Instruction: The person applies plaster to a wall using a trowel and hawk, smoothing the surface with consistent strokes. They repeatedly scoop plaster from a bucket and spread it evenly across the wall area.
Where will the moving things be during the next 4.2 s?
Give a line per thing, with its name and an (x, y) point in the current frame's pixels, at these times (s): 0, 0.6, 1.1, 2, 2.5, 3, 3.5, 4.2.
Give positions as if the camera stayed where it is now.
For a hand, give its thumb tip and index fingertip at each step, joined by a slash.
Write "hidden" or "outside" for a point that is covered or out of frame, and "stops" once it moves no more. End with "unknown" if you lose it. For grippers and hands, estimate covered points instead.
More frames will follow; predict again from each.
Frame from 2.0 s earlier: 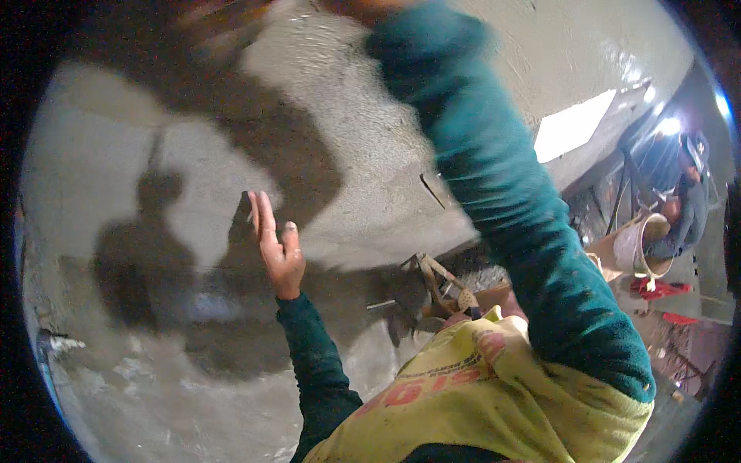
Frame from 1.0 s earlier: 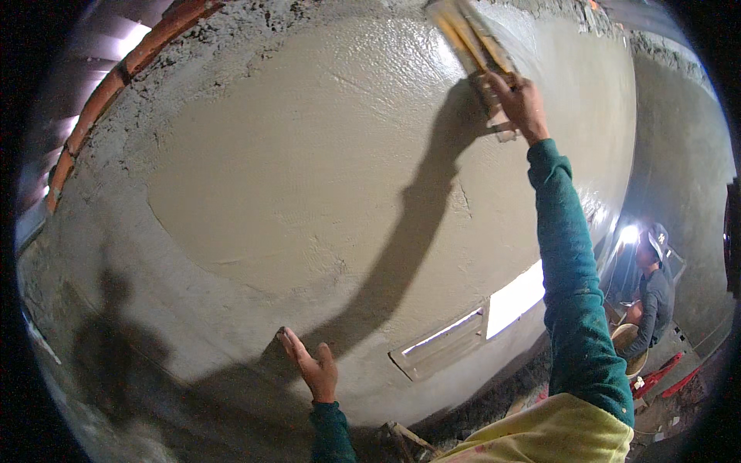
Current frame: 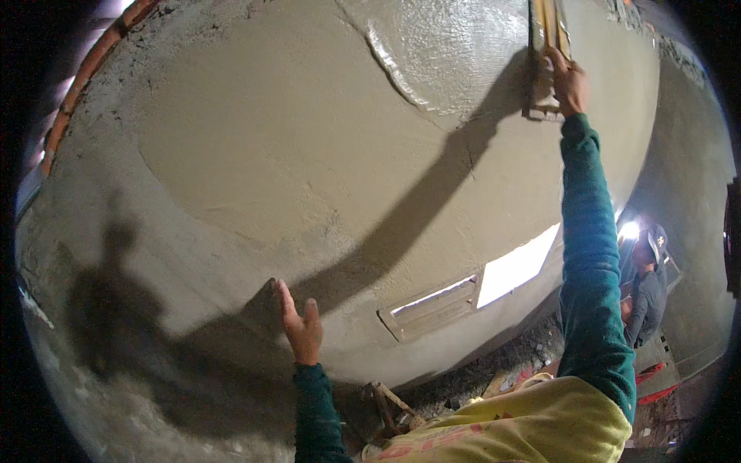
steel plastering trowel with yellow handle: (548, 52) (458, 101) (130, 211) (284, 93) (239, 181) (403, 303) (443, 298) (383, 170)
left hand: (312, 300)/(280, 283) (228, 318)/(208, 306) (184, 329)/(178, 320) (194, 344)/(183, 335) (235, 367)/(229, 355) (300, 415)/(310, 427) (297, 386)/(307, 388) (297, 428)/(300, 432)
right hand: (542, 48)/(545, 60) (468, 96)/(471, 110) (130, 224)/(151, 209) (294, 111)/(298, 96) (243, 208)/(270, 202) (408, 308)/(404, 311) (448, 301)/(436, 296) (399, 167)/(405, 169)

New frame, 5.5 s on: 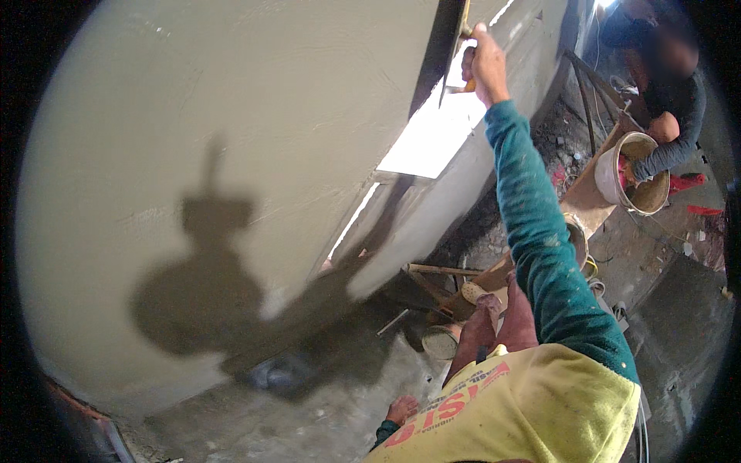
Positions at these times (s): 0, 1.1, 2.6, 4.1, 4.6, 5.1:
steel plastering trowel with yellow handle: (460, 41) (384, 24) (63, 171) (157, 3) (467, 18) hidden
left hand: (404, 393)/(416, 393) (404, 368)/(409, 368) (259, 313)/(225, 310) (282, 343)/(269, 332) (298, 307)/(285, 293) (291, 318)/(283, 306)
right hand: (477, 29)/(462, 43) (398, 16)/(368, 39) (72, 176)/(112, 154) unknown

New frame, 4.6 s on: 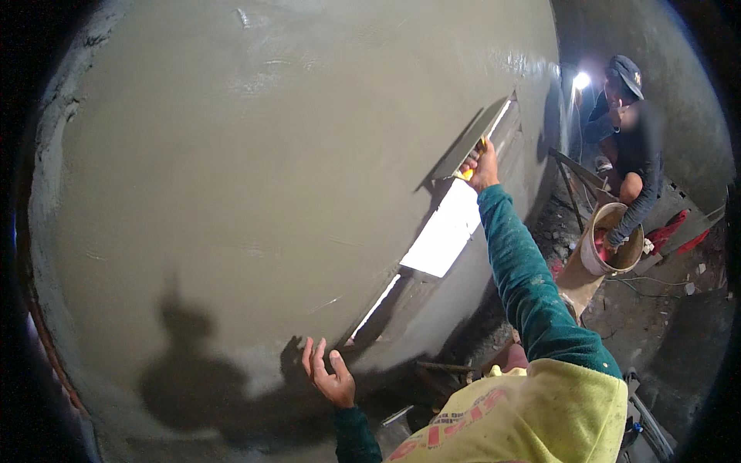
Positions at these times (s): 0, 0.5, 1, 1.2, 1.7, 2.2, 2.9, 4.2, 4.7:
steel plastering trowel with yellow handle: (471, 141) (346, 29) (208, 174) (436, 133) (443, 194) (282, 155) (493, 146) (513, 105) (504, 102)
left hand: (333, 355)/(323, 343) (327, 362)/(318, 354) (335, 353)/(329, 342) (347, 363)/(342, 351) (365, 367)/(361, 359) (355, 383)/(350, 374) (391, 370)/(386, 362) (409, 383)/(405, 374) (405, 381)/(399, 371)
right hand: (485, 138)/(468, 142) (371, 10)/(357, 36) (204, 158)/(212, 157) (453, 123)/(436, 140) (455, 191)/(443, 201) (300, 155)/(302, 141) (510, 145)/(489, 139) (526, 97)/(514, 107) (515, 91)/(505, 100)

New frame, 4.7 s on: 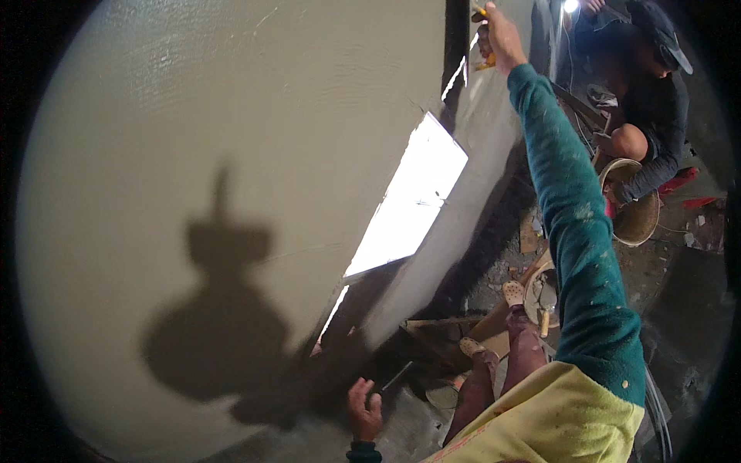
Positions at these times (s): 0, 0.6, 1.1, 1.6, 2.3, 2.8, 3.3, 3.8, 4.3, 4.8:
steel plastering trowel with yellow handle: (474, 25) (260, 264) (476, 50) (487, 11) outside (452, 43) hidden (347, 67) (175, 59) hidden
left hand: (378, 396)/(371, 385) (311, 382)/(300, 369) (326, 377)/(321, 362) (358, 366)/(351, 354) (369, 373)/(363, 361) (378, 387)/(372, 376) (354, 402)/(345, 392) (353, 393)/(347, 382) (347, 399)/(340, 390) (322, 393)/(316, 382)
right hand: (490, 9)/(475, 23) (298, 272)/(300, 260) (506, 46)/(483, 62) (515, 5)/(489, 11) outside (474, 29)/(452, 46) unknown

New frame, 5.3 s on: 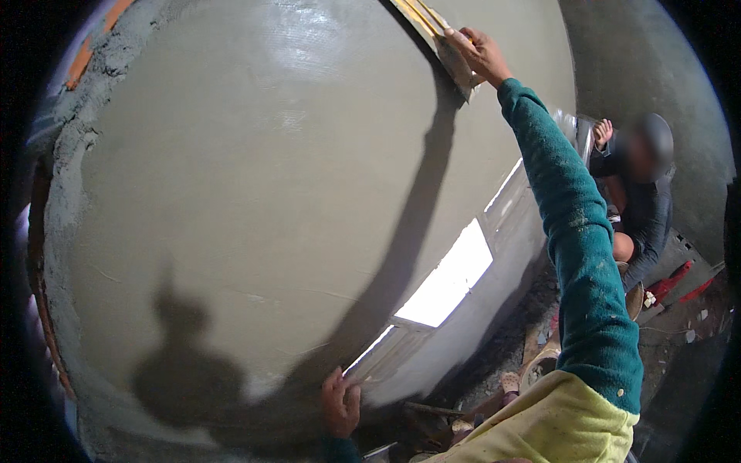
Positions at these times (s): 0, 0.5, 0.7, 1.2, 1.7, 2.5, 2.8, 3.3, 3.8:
steel plastering trowel with yellow handle: (442, 41) (455, 124) (478, 124) (285, 6) (454, 104) (392, 82) (247, 55) (453, 198) (186, 152)
left hand: (356, 390)/(350, 381) (349, 391)/(344, 382) (352, 403)/(347, 393) (342, 408)/(337, 397) (346, 416)/(341, 406) (348, 421)/(344, 413) (351, 404)/(348, 396) (358, 429)/(353, 421) (350, 425)/(346, 417)
right hand: (449, 33)/(454, 39) (467, 119)/(459, 128) (493, 114)/(478, 120) outside (479, 96)/(458, 110) (418, 55)/(409, 69) (281, 9)/(291, 31) (474, 190)/(458, 192) (181, 149)/(213, 157)

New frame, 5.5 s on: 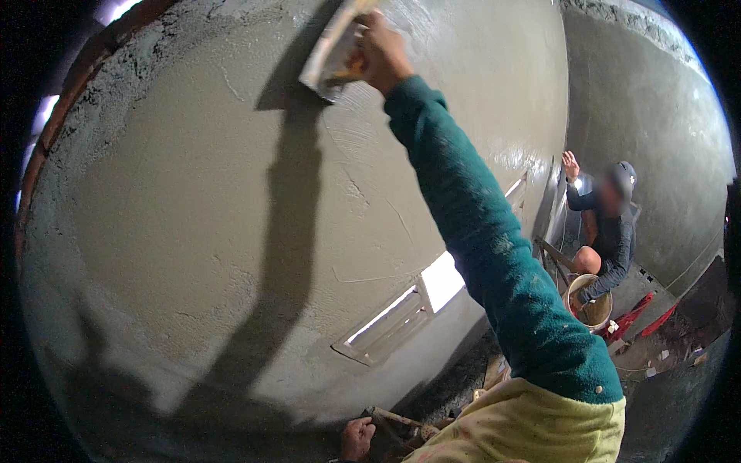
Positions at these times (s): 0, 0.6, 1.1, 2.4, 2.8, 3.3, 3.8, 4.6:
steel plastering trowel with yellow handle: (342, 44) (412, 66) (397, 191) (424, 121) (409, 229) (400, 153) (396, 214) (405, 285)
left hand: (371, 427)/(366, 419) (387, 429)/(381, 424) (384, 422)/(377, 416) (394, 422)/(387, 417) (415, 415)/(409, 408) (408, 418)/(401, 412) (397, 406)/(391, 398) (434, 408)/(432, 403)
right hand: (366, 20)/(357, 32) (426, 66)/(429, 74) (421, 202)/(419, 182) (434, 135)/(432, 136) (421, 252)/(418, 249) (411, 172)/(414, 165) (413, 221)/(416, 211) (434, 279)/(424, 270)

